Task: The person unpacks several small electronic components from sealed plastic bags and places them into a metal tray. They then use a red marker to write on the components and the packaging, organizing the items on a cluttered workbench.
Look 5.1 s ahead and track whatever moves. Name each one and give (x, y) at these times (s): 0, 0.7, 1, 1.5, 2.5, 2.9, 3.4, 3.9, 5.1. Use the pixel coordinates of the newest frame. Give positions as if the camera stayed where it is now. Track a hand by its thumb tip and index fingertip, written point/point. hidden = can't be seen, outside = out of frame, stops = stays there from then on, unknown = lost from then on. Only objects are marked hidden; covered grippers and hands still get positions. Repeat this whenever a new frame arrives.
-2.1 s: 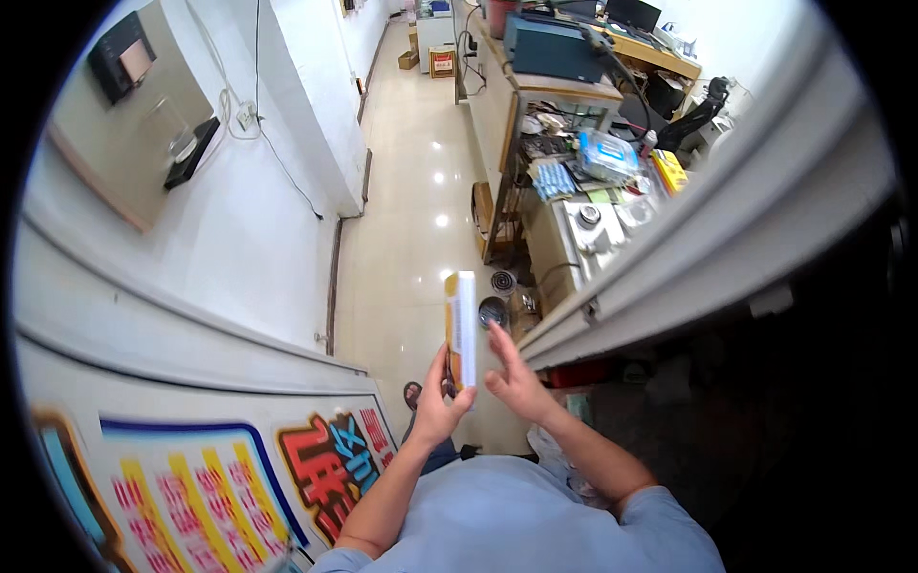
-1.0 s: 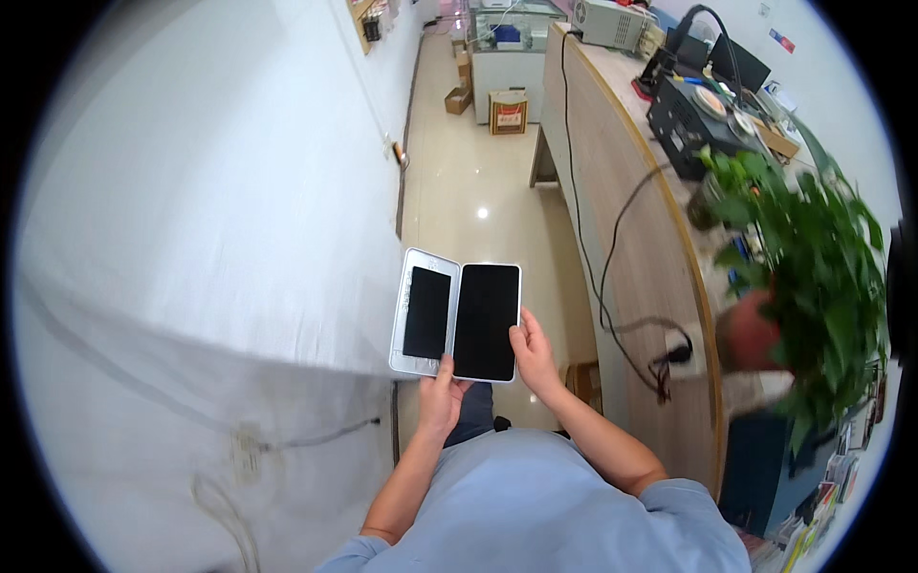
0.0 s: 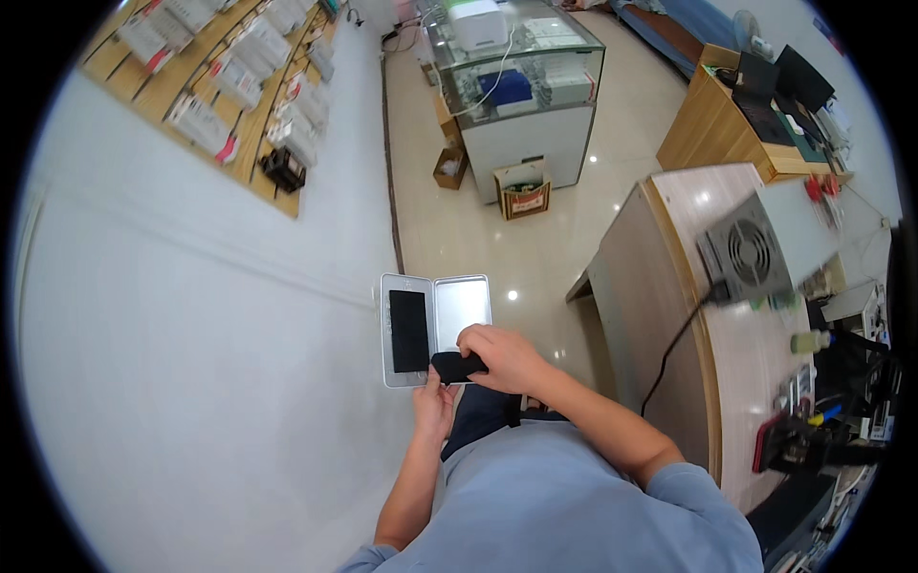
hinged metal tin: (435, 327) (503, 73) (524, 63) (550, 55) (571, 37) (570, 31) (577, 17) stops
large black foam pad: (459, 367) (531, 69) (590, 19) (538, 24) stops
narrow black foam strip: (409, 331) (487, 66) (509, 53) (535, 47) (566, 5) (564, 2) outside (569, 0) (578, 8)
left hand: (433, 367)/(443, 361) (483, 89)/(493, 91) (501, 65)/(503, 68) (520, 49)/(526, 56) (561, 35)/(556, 42) (559, 28)/(554, 35) (555, 9)/(561, 20) stops
right hand: (474, 371)/(469, 346) (547, 50)/(576, 44) (605, 10)/(612, 17) (567, 12)/(566, 11) (574, 6)/(570, 0) (577, 6)/outside (573, 6)/outside (574, 5)/outside (581, 8)/(573, 4)

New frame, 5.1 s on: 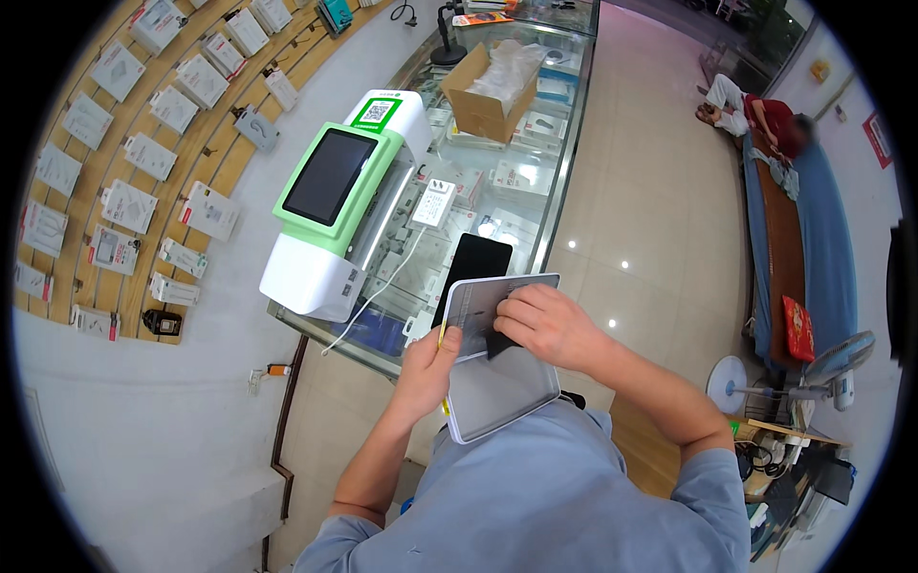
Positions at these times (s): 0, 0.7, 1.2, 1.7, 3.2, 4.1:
hinged metal tin: (498, 358) (495, 357) (499, 361) (496, 366) outside outside
narrow black foam strip: (501, 341) (509, 337) (524, 337) (523, 341) hidden hidden
left hand: (453, 328)/(457, 350) (440, 326)/(451, 344) (438, 330)/(457, 345) (432, 338)/(452, 346) outside/(554, 572) outside
right hand: (517, 336)/(505, 323) (530, 329)/(515, 313) (534, 332)/(528, 318) (529, 334)/(529, 320) (516, 560)/(505, 556) outside

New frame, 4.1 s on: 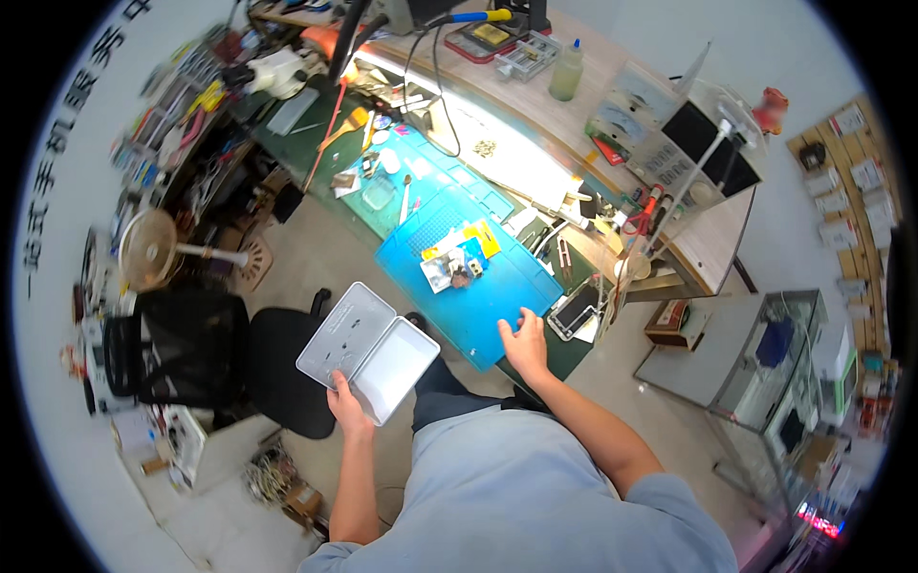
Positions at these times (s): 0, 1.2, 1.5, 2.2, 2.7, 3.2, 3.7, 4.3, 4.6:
hinged metal tin: (369, 352) (379, 267) (368, 265) (374, 247) (359, 238) (421, 212) (430, 210) stops
blue and white parts packet: (456, 265) (456, 265) (456, 265) (456, 265) (464, 274) (510, 308) (497, 328) (418, 247) (430, 252)
small gold and black component: hidden (421, 291) (405, 288) (406, 276) (391, 261) (459, 233) (471, 232) stops
small clear bag with dark component: (463, 276) (463, 276) (477, 278) (376, 275) (362, 265) (423, 234) (437, 229) stops
left hand: (337, 371)/(344, 365) (350, 267)/(362, 271) (334, 269)/(347, 268) (346, 246)/(358, 250) (330, 239)/(343, 244) (388, 209)/(401, 214) (391, 226)/(386, 220) (396, 244)/(400, 233) (404, 253)/(404, 225)
right hand: (500, 325)/(518, 306) (422, 305)/(437, 289) (472, 289)/(503, 284) (442, 283)/(449, 282) (475, 284)/(495, 279) (526, 328)/(526, 324) (514, 348)/(514, 343) (473, 314)/(473, 307) (471, 311)/(476, 308)

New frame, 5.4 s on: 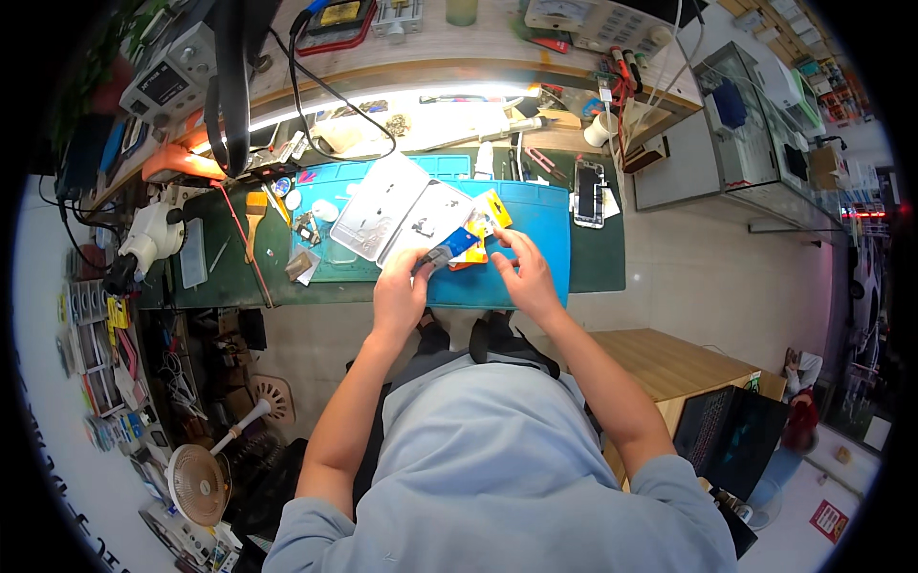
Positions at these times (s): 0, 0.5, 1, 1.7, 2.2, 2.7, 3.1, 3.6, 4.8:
blue and white parts packet: (449, 248) (507, 299) (529, 295) (548, 286) (534, 309) (502, 304) (478, 278) (436, 243) (440, 235)
left hand: (432, 268)/(431, 254) (495, 294)/(486, 279) (514, 302)/(514, 301) (519, 294)/(522, 286) (514, 308)/(513, 292) (487, 308)/(493, 283) (462, 290)/(462, 269) (418, 271)/(415, 246) (451, 285)/(412, 242)
right hand: (494, 253)/(493, 237) (524, 305)/(523, 304) (512, 312)/(515, 318) (527, 307)/(539, 306) (540, 337)/(534, 278) (514, 337)/(504, 277) (497, 296)/(504, 229) (423, 264)/(428, 219) (451, 244)/(444, 227)

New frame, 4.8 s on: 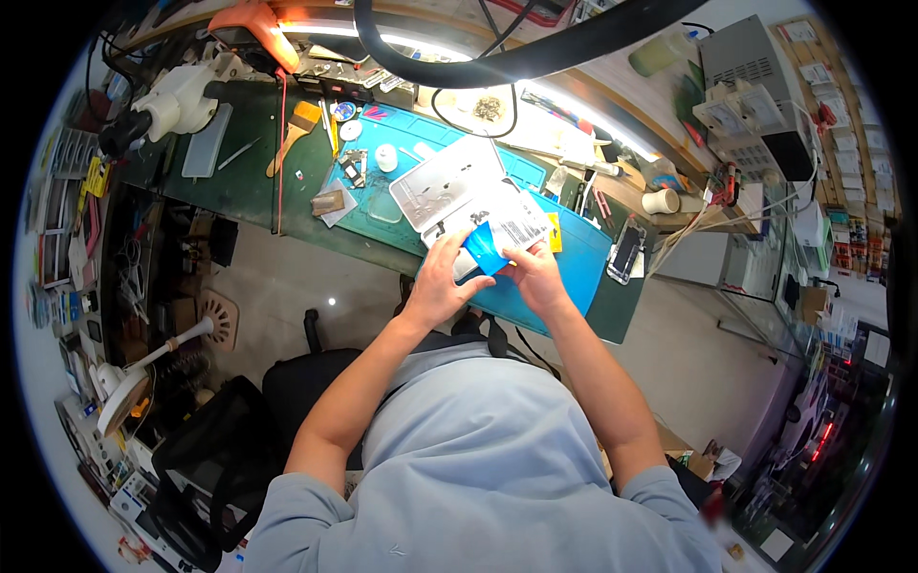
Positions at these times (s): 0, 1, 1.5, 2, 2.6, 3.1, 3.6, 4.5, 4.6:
blue and white parts packet: (505, 238) (574, 260) stops
orange and white parts packet: hidden (514, 255) (549, 285) (540, 295) (526, 295) (537, 296) (545, 292) (499, 275) (498, 273)
left hand: (491, 287)/(467, 230) (484, 288)/(482, 287) (513, 283)/(508, 257) (531, 299)/(528, 285) (524, 305)/(524, 302) (524, 299)/(526, 298) (529, 301)/(523, 298) (477, 279)/(483, 261) (476, 278)/(482, 261)
right hand: (505, 248)/(501, 228) (520, 260)/(525, 265) (574, 290)/(567, 282) (556, 299)/(550, 298) (529, 310)/(533, 313) (528, 311)/(538, 311) (534, 309)/(546, 306) (507, 294)/(518, 233) (505, 292)/(515, 231)

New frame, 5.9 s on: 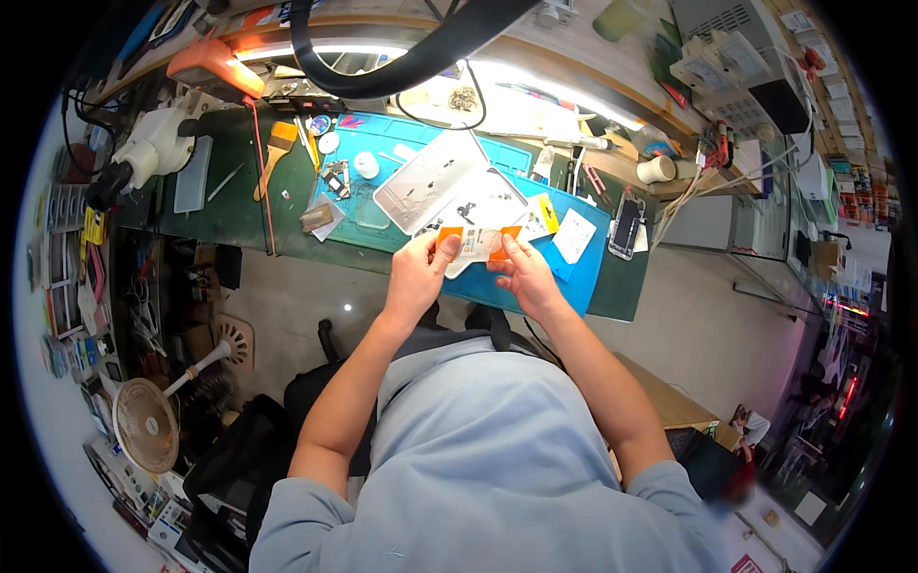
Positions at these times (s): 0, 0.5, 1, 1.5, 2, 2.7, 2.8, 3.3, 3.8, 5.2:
blue and white parts packet: (569, 242) (569, 242) (569, 242) (569, 242) (569, 242) (589, 244) (575, 250) stops
orange and white parts packet: (478, 246) (483, 239) (487, 279) (545, 282) (587, 286) stops
small black flex cable component: (430, 228) (430, 228) (430, 228) (431, 229) (437, 230) (491, 263) (501, 266) (509, 287) (529, 285) (573, 515)
left hand: (458, 239)/(449, 243) (443, 239)/(445, 224) (455, 274)/(457, 260) (425, 243)/(427, 227) (430, 243)/(431, 228) (478, 252)/(489, 248) (486, 256)/(500, 252) (499, 293)/(503, 278) (517, 286)/(521, 275) (569, 511)/(568, 505)
right hand: (505, 239)/(494, 236) (510, 254)/(497, 252) (508, 283)/(507, 261) (556, 295)/(555, 282) (590, 299)/(593, 290) (589, 260)/(593, 250) (598, 258)/(599, 250) (596, 242)/(600, 233) (567, 348)/(570, 341) (515, 526)/(511, 513)

